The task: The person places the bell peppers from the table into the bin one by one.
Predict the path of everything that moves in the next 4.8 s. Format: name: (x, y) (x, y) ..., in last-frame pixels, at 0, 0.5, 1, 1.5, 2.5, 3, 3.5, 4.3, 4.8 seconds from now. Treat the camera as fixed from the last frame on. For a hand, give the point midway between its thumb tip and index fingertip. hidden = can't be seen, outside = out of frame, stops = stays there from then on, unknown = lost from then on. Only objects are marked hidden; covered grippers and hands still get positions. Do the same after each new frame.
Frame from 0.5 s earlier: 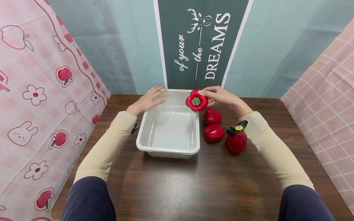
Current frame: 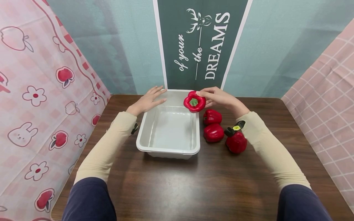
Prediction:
red bell pepper: (195, 102) (193, 103) (188, 104) (185, 105) (179, 108) (176, 109) (175, 109) (173, 91) (162, 114)
right hand: (202, 95) (199, 95) (196, 96) (193, 96) (188, 98) (185, 100) (184, 101) (182, 99) (183, 96)

